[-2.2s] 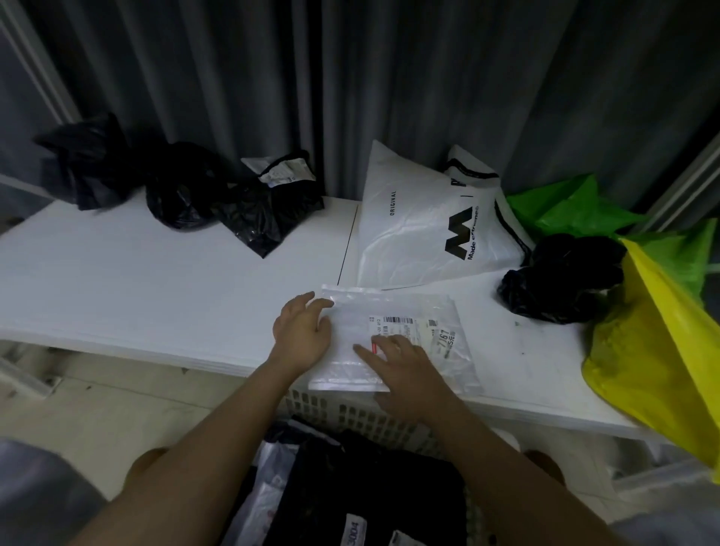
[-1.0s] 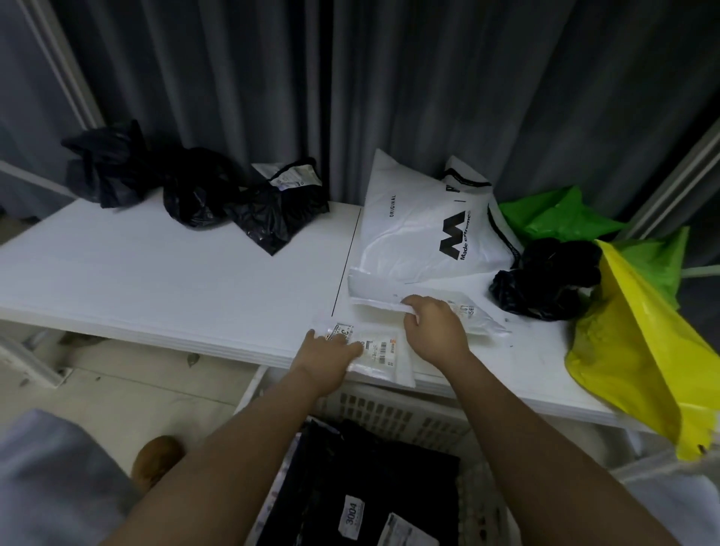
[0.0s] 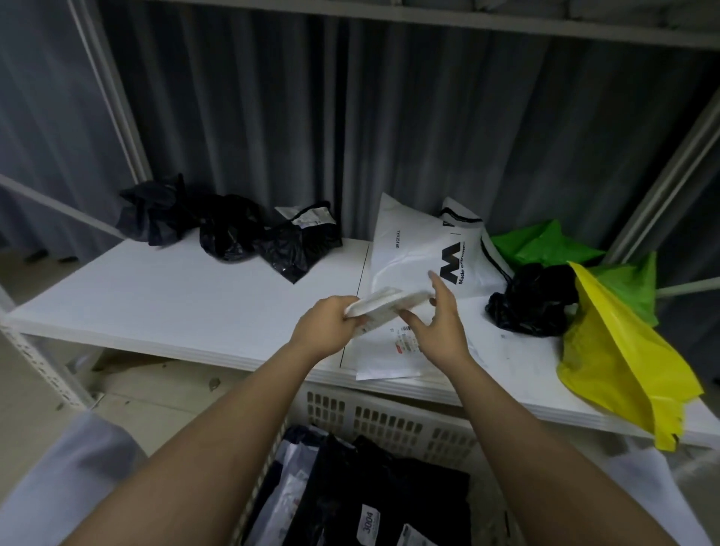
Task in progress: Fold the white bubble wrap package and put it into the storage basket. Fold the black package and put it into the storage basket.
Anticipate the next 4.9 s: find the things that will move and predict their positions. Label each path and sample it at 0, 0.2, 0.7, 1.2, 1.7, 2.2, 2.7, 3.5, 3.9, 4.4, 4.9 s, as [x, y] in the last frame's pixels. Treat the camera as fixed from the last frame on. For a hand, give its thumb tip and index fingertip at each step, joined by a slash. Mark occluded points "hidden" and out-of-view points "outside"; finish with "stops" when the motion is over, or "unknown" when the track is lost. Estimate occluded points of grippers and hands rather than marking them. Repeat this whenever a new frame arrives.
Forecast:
large white bubble mailer: [405, 351] [405, 351] [405, 351] [414, 355] [403, 387] [357, 503] [401, 522] [429, 509] [421, 477] stops
small white labeled mailers (3021, 2005): [386, 307] [394, 288] [392, 294] [397, 322] [398, 353] [355, 453] [408, 473] [440, 494] [434, 488] [434, 488] hidden
left hand: [357, 316]/[363, 325] [359, 291]/[357, 301] [365, 307]/[382, 271] [371, 334]/[348, 318] [357, 355]/[347, 344] [346, 406]/[358, 383] [348, 443]/[343, 416] [388, 484]/[387, 468] [376, 428]/[374, 432] [326, 303]/[329, 301] [287, 272]/[276, 263]
right hand: [402, 308]/[421, 276] [417, 299]/[420, 301] [419, 320]/[424, 318] [406, 332]/[454, 314] [414, 359]/[453, 345] [369, 425]/[369, 411] [430, 475]/[432, 465] outside/[435, 493] [415, 478]/[417, 463] [349, 311]/[347, 310] [311, 269]/[309, 272]

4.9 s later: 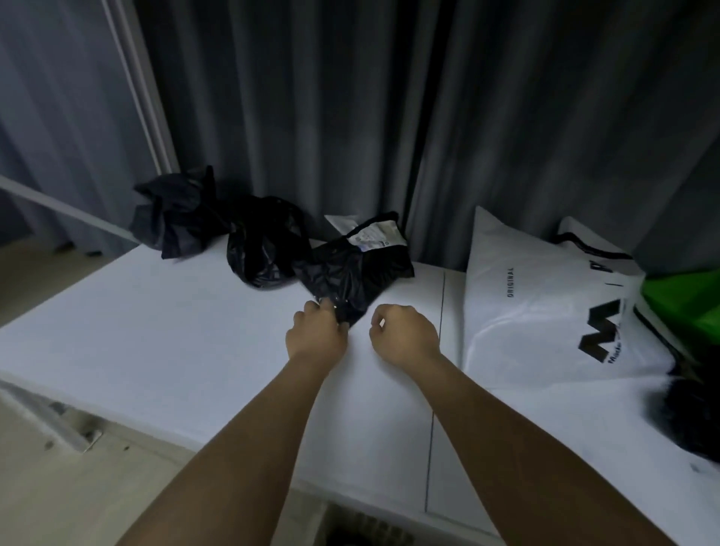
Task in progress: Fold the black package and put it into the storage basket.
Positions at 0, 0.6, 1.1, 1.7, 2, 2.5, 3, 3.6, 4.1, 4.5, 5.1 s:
black package with large white label: [354, 268] [355, 268] [376, 289] [478, 294] [539, 361] [581, 522] [569, 453] outside [580, 445] [560, 436] [498, 463]
left hand: [342, 320]/[327, 303] [348, 321]/[352, 310] [348, 272]/[346, 267] [413, 192]/[424, 202] [429, 268]/[459, 279] outside/[707, 370] [617, 360]/[632, 373] [520, 365]/[520, 322] [497, 454]/[491, 420] [494, 397]/[470, 364] [451, 442]/[432, 385]
right hand: [379, 321]/[374, 323] [395, 307]/[388, 311] [390, 338]/[387, 319] [638, 261]/[664, 247] outside outside outside [708, 434]/[668, 384] [613, 513]/[608, 459] [644, 454]/[672, 430] [569, 464]/[575, 429]

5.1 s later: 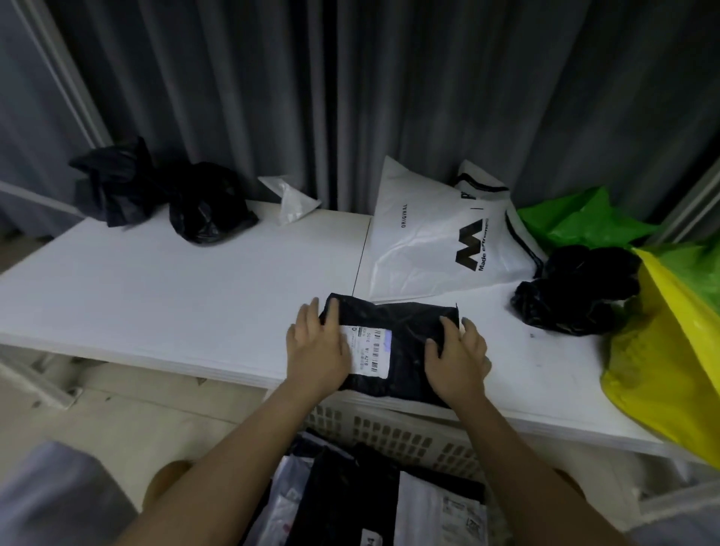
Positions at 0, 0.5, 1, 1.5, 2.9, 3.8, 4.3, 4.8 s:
black package with large white label: [390, 349] [381, 342] [382, 339] [380, 341] [380, 343] [380, 344] [388, 358] [390, 442]
left hand: [342, 330]/[330, 295] [384, 341]/[384, 306] [386, 337]/[388, 305] [383, 335]/[382, 304] [380, 331]/[374, 301] [374, 350]/[367, 329] [352, 344]/[318, 321] [360, 377]/[365, 374]
right hand: [431, 338]/[442, 316] [389, 338]/[392, 307] [386, 342]/[393, 307] [388, 340]/[394, 310] [385, 335]/[390, 305] [385, 343]/[391, 323] [395, 371]/[401, 339] [433, 405]/[443, 366]

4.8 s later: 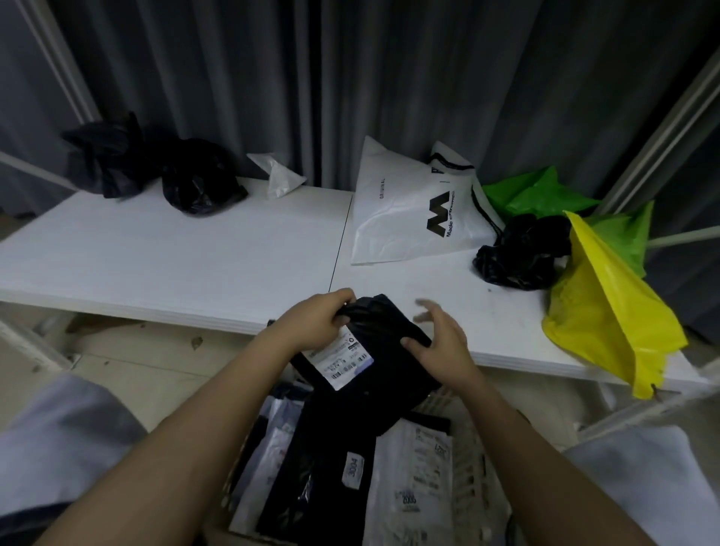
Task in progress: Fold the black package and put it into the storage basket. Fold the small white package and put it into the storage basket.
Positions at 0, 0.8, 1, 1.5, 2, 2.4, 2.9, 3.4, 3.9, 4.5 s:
black package with large white label: [369, 362] [408, 497] [408, 431] stops
small crumpled white package: [278, 176] [278, 176] [278, 176] [278, 176] [278, 176] [275, 177] [271, 197] [315, 236] [361, 266] [368, 297]
left hand: [345, 316]/[349, 313] [363, 396]/[361, 378] [354, 372]/[356, 362] [286, 275]/[289, 271] [230, 225]/[233, 221] [240, 192]/[240, 181] [250, 192]/[252, 180] [299, 223]/[294, 217] [339, 227]/[335, 223] [345, 281]/[328, 254]
right hand: [404, 340]/[413, 310] [425, 444]/[426, 420] [400, 398]/[400, 374] [315, 279]/[314, 268] [270, 216]/[270, 213] [273, 189]/[271, 168] [266, 183]/[271, 182] [319, 218]/[310, 210] [385, 264]/[383, 257] [392, 282]/[398, 282]

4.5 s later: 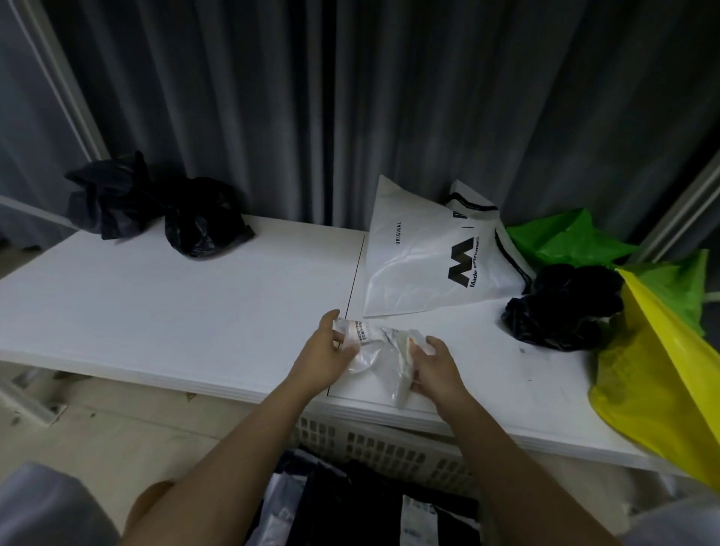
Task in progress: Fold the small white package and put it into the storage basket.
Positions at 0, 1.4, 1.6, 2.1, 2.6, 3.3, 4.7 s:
small crumpled white package: [382, 355] [370, 357] [372, 358] [371, 360] stops
left hand: [357, 342]/[339, 308] [353, 368]/[337, 322] [347, 365]/[333, 324] [332, 358]/[335, 322] [376, 350]/[374, 322] [371, 353]/[365, 340] [373, 361]/[369, 335]
right hand: [412, 343]/[417, 340] [364, 390]/[381, 334] [381, 390]/[386, 337] [391, 395]/[389, 343] [378, 358]/[379, 332] [377, 356]/[383, 345] [376, 356]/[381, 353]

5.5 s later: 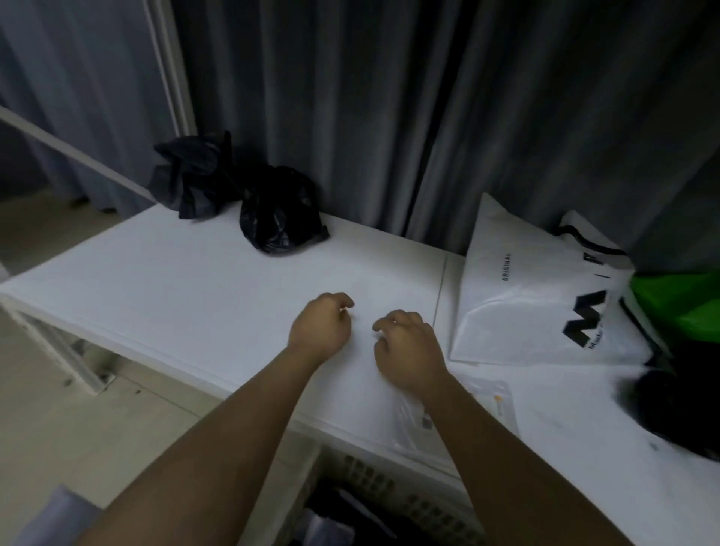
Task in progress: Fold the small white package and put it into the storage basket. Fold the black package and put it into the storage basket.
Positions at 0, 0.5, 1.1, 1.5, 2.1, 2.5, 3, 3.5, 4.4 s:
glossy crumpled black package: [280, 209] [277, 207] [298, 224] [358, 278] [553, 362] [543, 347] [512, 325] [495, 335] [489, 386]
left hand: [339, 311]/[350, 302] [266, 249]/[267, 220] [284, 254]/[294, 242] [368, 186]/[367, 189] [572, 380]/[458, 296] [438, 361]/[423, 344] [392, 307]/[394, 309] [423, 283]/[430, 294] [413, 380]/[383, 369]
right hand: [380, 335]/[371, 320] [290, 254]/[290, 233] [332, 261]/[346, 211] [420, 274]/[427, 265] [700, 371]/[708, 377] [706, 410]/outside [613, 424]/[666, 363] [623, 397]/[615, 379] [666, 415]/[658, 430]

